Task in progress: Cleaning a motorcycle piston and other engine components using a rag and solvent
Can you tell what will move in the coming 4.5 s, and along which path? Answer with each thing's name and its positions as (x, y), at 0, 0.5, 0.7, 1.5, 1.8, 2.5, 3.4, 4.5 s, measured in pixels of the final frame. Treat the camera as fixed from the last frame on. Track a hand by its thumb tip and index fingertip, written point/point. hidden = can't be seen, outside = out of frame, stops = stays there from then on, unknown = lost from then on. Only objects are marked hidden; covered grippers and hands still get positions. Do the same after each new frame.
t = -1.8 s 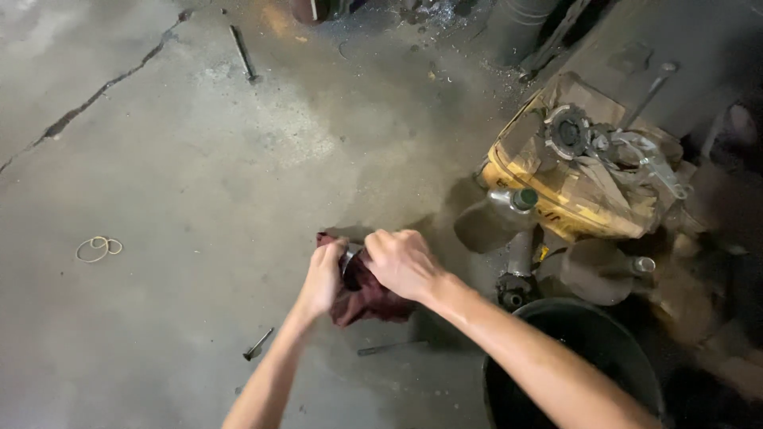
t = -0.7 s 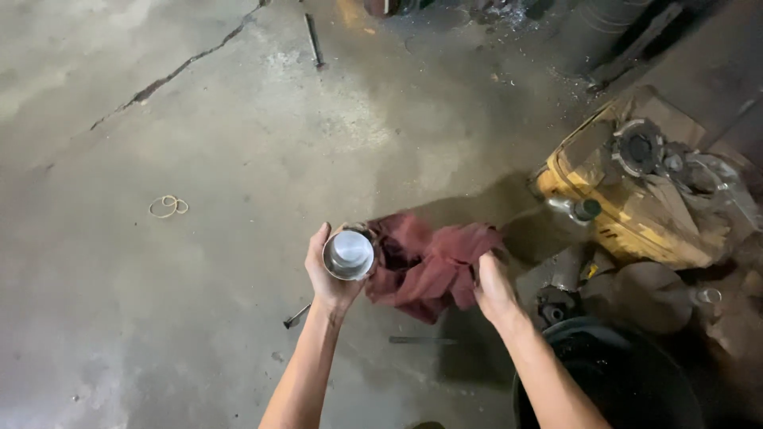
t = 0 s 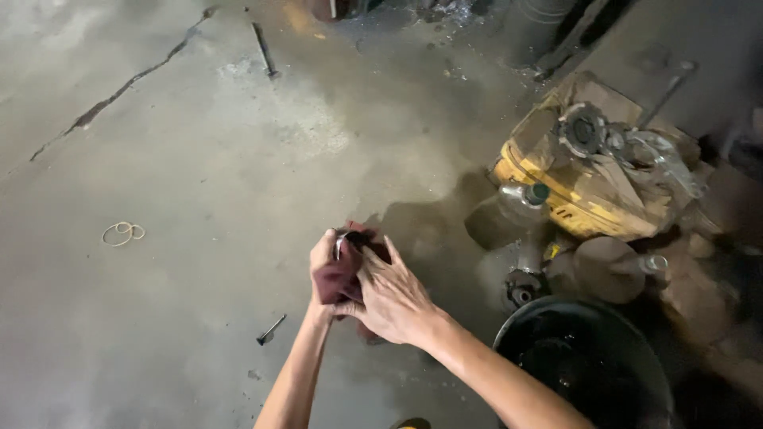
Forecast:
maroon rag: (341, 276) (383, 271) (380, 300) (367, 234) (367, 235) (370, 237) (378, 265) (386, 285)
shiny metal cup-shaped piston: (345, 247) (327, 256) (342, 260) (277, 302) (302, 294) (325, 284) (313, 272) (379, 271)
left hand: (335, 243)/(351, 234) (303, 220)/(322, 217) (310, 230)/(336, 216) (248, 290)/(274, 280) (270, 269)/(301, 259) (350, 309)/(311, 262) (344, 293)/(298, 248) (363, 258)/(366, 207)
right hand: (323, 310)/(350, 250) (418, 255)/(399, 231) (395, 259)/(385, 221) (389, 260)/(412, 253) (391, 214)/(387, 212) (368, 291)/(370, 288) (383, 249)/(379, 258) (388, 262)/(386, 258)

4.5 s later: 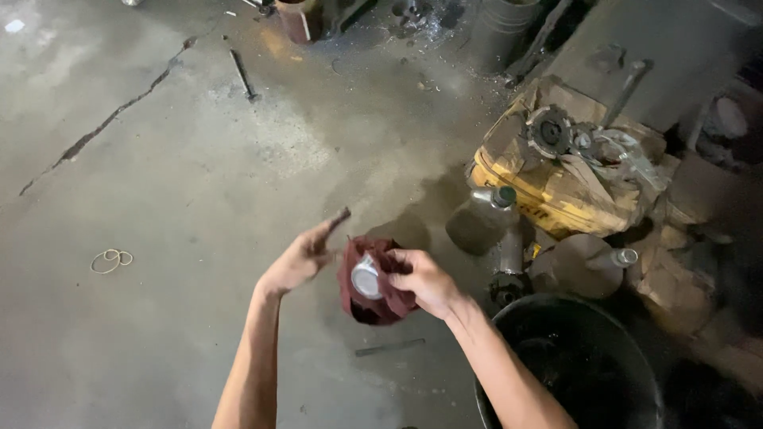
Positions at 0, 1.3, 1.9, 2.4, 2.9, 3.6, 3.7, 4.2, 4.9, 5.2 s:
maroon rag: (377, 292) (373, 268) (366, 282) (366, 296) (366, 298) (374, 304) (367, 312) (361, 314) (351, 292) (375, 281)
shiny metal cup-shaped piston: (368, 279) (381, 238) (352, 244) (360, 255) (366, 254) (354, 254) (353, 254) (346, 258) (327, 274) (325, 285)
left hand: (351, 267)/(352, 217) (350, 285)/(350, 267) (345, 251)/(348, 237) (358, 252)/(364, 240) (346, 249)/(363, 247) (347, 248)/(358, 240) (337, 237)/(345, 234) (334, 234)/(348, 235) (311, 258)/(329, 259) (310, 262)/(321, 262)
right hand: (377, 269)/(375, 266) (402, 224)/(397, 227) (354, 267)/(355, 267) (353, 257)/(372, 287) (355, 261)/(371, 274) (349, 259)/(361, 272) (350, 282)/(358, 270) (351, 282)/(359, 277) (360, 282)/(354, 282) (408, 242)/(409, 238)

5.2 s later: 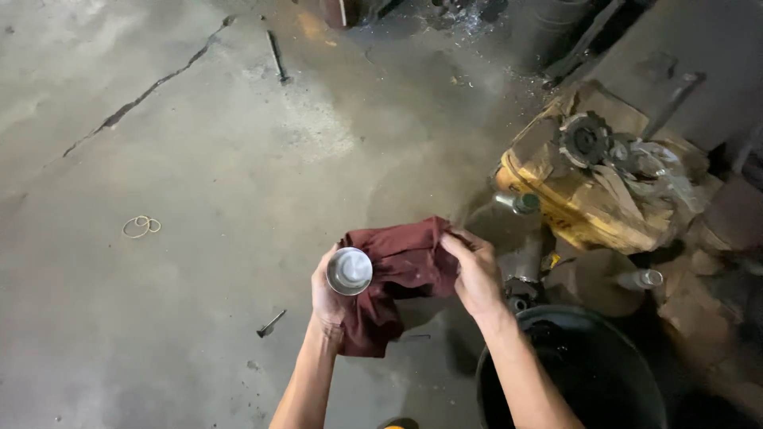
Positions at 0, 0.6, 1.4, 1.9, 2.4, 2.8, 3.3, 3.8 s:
maroon rag: (397, 272) (385, 272) (364, 244) (324, 254) (326, 242) (339, 243) (324, 233) hidden
shiny metal cup-shaped piston: (349, 271) (384, 253) (364, 234) (440, 261) (442, 261) (442, 261) (442, 261) hidden
thin flat metal strip: (412, 337) (412, 337) (412, 337) (412, 337) (421, 326) (406, 189) (515, 240) hidden
left hand: (333, 246)/(344, 247) (366, 231)/(382, 239) (306, 219)/(333, 220) (261, 219)/(294, 209) (264, 245)/(275, 228) (287, 251)/(294, 241) (333, 218)/(345, 216) unknown
right hand: (436, 236)/(437, 232) (401, 291)/(388, 284) (348, 276)/(350, 213) (432, 279)/(447, 248) (383, 341)/(376, 341) (419, 234)/(420, 228) (385, 249)/(384, 265) unknown

